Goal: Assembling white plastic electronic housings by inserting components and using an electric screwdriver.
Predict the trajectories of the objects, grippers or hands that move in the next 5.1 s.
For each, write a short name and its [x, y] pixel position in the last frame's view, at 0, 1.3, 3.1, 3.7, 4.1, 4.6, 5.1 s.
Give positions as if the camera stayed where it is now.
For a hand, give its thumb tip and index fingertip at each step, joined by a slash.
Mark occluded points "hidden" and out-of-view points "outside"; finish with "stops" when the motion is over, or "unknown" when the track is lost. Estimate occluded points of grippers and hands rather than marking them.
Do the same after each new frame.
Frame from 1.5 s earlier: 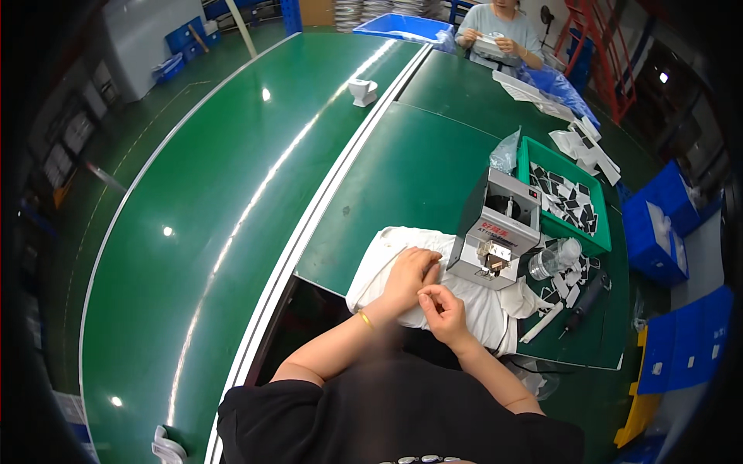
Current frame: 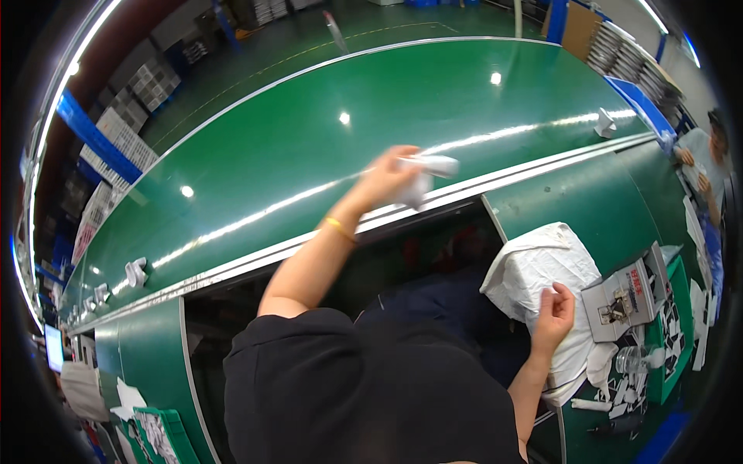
white plastic housing: [420, 176] [558, 337] [543, 345] [545, 343] [558, 335] [551, 337] [549, 336]
dark electric screwdriver: [618, 426] [618, 426] [618, 426] [618, 426] [618, 426] [617, 429] [666, 371]
small white battery cover: hidden [611, 388] [542, 348] [540, 348] [551, 340] stops
left hand: [419, 167]/[417, 152] [525, 357]/[579, 311] [523, 362]/[576, 321] [548, 343]/[574, 310] [530, 353]/[575, 324] [530, 356]/[566, 346] [529, 353]/[569, 339]
right hand: [545, 290]/[552, 286] [603, 382]/[612, 391] [557, 347]/[568, 335] [550, 347]/[569, 337] [574, 357]/[593, 349] [618, 418]/[613, 426] [667, 383]/[686, 353]

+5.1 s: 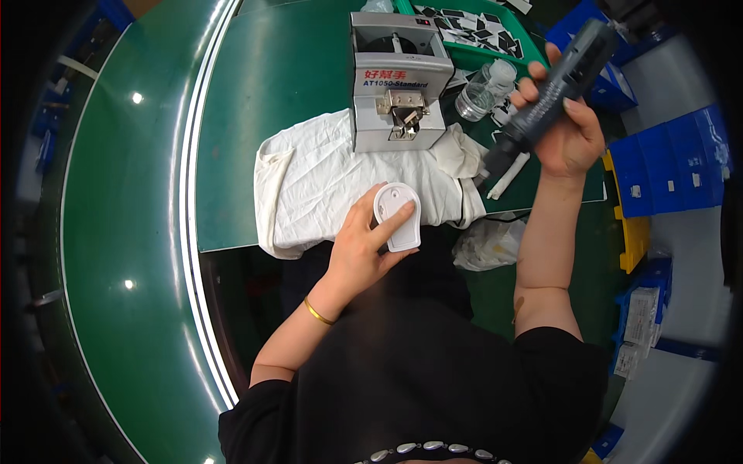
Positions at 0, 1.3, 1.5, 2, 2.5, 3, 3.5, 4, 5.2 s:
white plastic housing: [397, 216] [398, 216] [398, 217] [398, 217] [398, 216] [397, 216] [397, 217] [394, 214] [382, 218]
dark electric screwdriver: [550, 99] [507, 84] [516, 115] [504, 117] [487, 114] [473, 110] [457, 104] [476, 106] [529, 124]
small white battery cover: [399, 224] [401, 224] [400, 225] [402, 225] [402, 225] [401, 225] [400, 225] [398, 221] [382, 223]
left hand: [407, 249]/[413, 204] [408, 248]/[415, 207] [407, 245]/[416, 206] [408, 247]/[416, 207] [408, 247]/[415, 207] [408, 245]/[416, 207] [408, 245]/[415, 205] [406, 245]/[408, 202] [391, 246]/[378, 191]
right hand: [567, 104]/[545, 51] [435, 90]/[449, 38] [419, 140]/[439, 88] [417, 143]/[438, 87] [408, 142]/[425, 89] [395, 146]/[410, 85] [388, 140]/[400, 90] [419, 122]/[431, 74] [520, 114]/[525, 113]

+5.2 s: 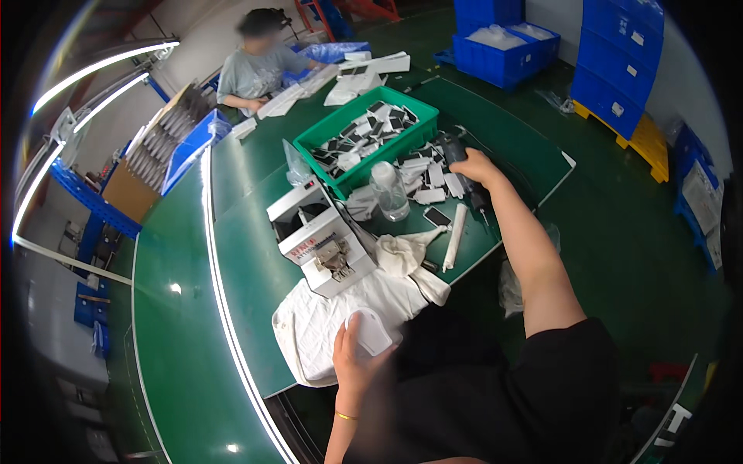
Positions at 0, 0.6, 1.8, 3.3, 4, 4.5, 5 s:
white plastic housing: [371, 333] [266, 293] [271, 253] [278, 261] [255, 271] stops
small white battery cover: [373, 336] hidden [264, 260] hidden hidden hidden hidden
left hand: [391, 348]/[356, 317] [238, 290]/[243, 271] [287, 263]/[227, 256] [282, 280]/[254, 266] [273, 283]/[240, 280] [265, 280]/[249, 283] [263, 279]/[251, 284]
right hand: [451, 169]/[459, 161] [403, 297]/[403, 289] [401, 362]/[395, 355] [392, 355]/[390, 348] [391, 357]/[393, 354] stops

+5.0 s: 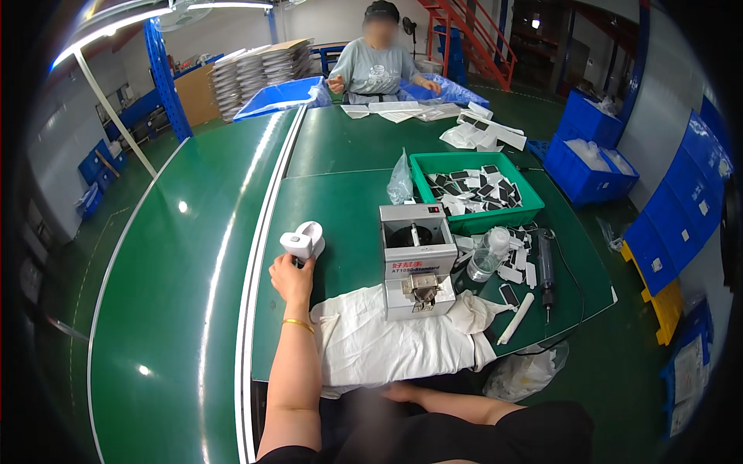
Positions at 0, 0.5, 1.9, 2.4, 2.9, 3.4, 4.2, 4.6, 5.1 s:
white plastic housing: [303, 242] [232, 251] [234, 221] stops
left hand: [309, 260]/[293, 257] [238, 264]/[226, 265] [313, 251]/[315, 261] [314, 252]/[319, 269] [313, 252]/[315, 270] [310, 255]/[311, 273] stops
right hand: [375, 393]/[378, 391] [377, 392]/[383, 387] [384, 367]/[389, 368] [376, 375]/[381, 376] [372, 355]/[375, 358] [385, 347]/[386, 351] [370, 346]/[369, 350] [383, 357]/[381, 360] [378, 378]/[376, 381]

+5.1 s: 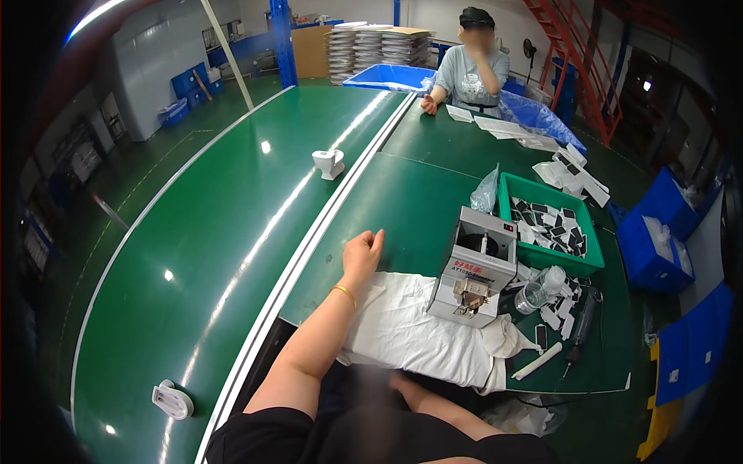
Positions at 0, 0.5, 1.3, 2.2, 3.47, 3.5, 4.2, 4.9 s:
white plastic housing: [172, 400] [172, 400] [172, 400] [231, 357] [457, 367] [455, 367] [435, 364] [433, 365]
small white battery cover: hidden hidden hidden hidden [550, 314] [550, 313] [437, 367] [433, 370]
left hand: [381, 232]/[373, 249] [380, 232]/[372, 248] [366, 229]/[367, 241] [241, 330]/[248, 302] [438, 396]/[438, 326] [436, 396]/[436, 326] [428, 392]/[430, 330] [427, 393]/[430, 331]
right hand: [389, 368]/[385, 370] [386, 366]/[386, 365] [392, 375]/[395, 368] [383, 377]/[387, 365] [553, 320]/[559, 309] [552, 319]/[558, 307] [449, 358]/[447, 345] [444, 358]/[452, 332]

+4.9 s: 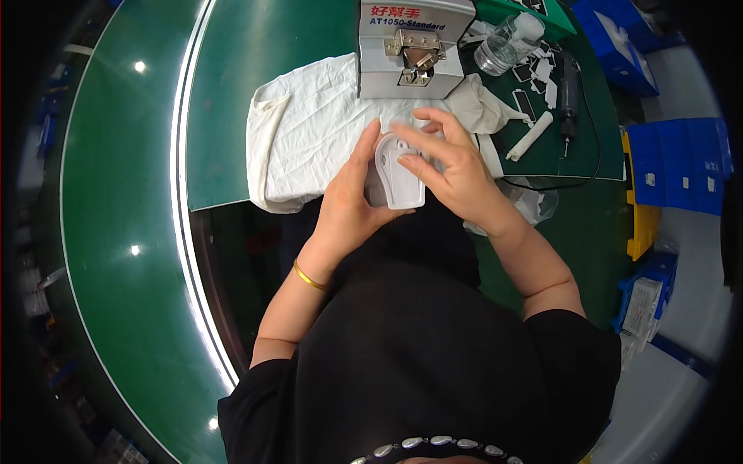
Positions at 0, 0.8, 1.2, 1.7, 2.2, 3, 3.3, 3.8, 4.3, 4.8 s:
white plastic housing: [399, 172] [411, 185] [406, 169] [403, 172] [407, 172] [407, 171] [409, 171] [409, 171] [411, 170] [400, 170]
dark electric screwdriver: [569, 95] [569, 95] [572, 88] [587, 89] outside [545, 14] [560, 81] [547, 66] [534, 59] [592, 87]
small white battery cover: [403, 177] [412, 197] [409, 177] [405, 181] [409, 181] [410, 179] [411, 179] [412, 179] [413, 179] [403, 179]
left hand: [406, 209]/[374, 124] [427, 220]/[386, 129] [413, 209]/[409, 140] [410, 213]/[422, 159] [412, 212]/[421, 160] [413, 211]/[423, 160] [413, 210]/[423, 158] [415, 210]/[423, 158] [414, 207]/[421, 159] [405, 202]/[416, 156]
right hand: [411, 155]/[407, 115] [420, 176]/[409, 140] [558, 87]/[585, 87] [589, 83]/[577, 60] outside [451, 19]/outside [443, 88]/[468, 26] [422, 90]/[442, 37] [414, 85]/[425, 30] [580, 58]/[584, 51]

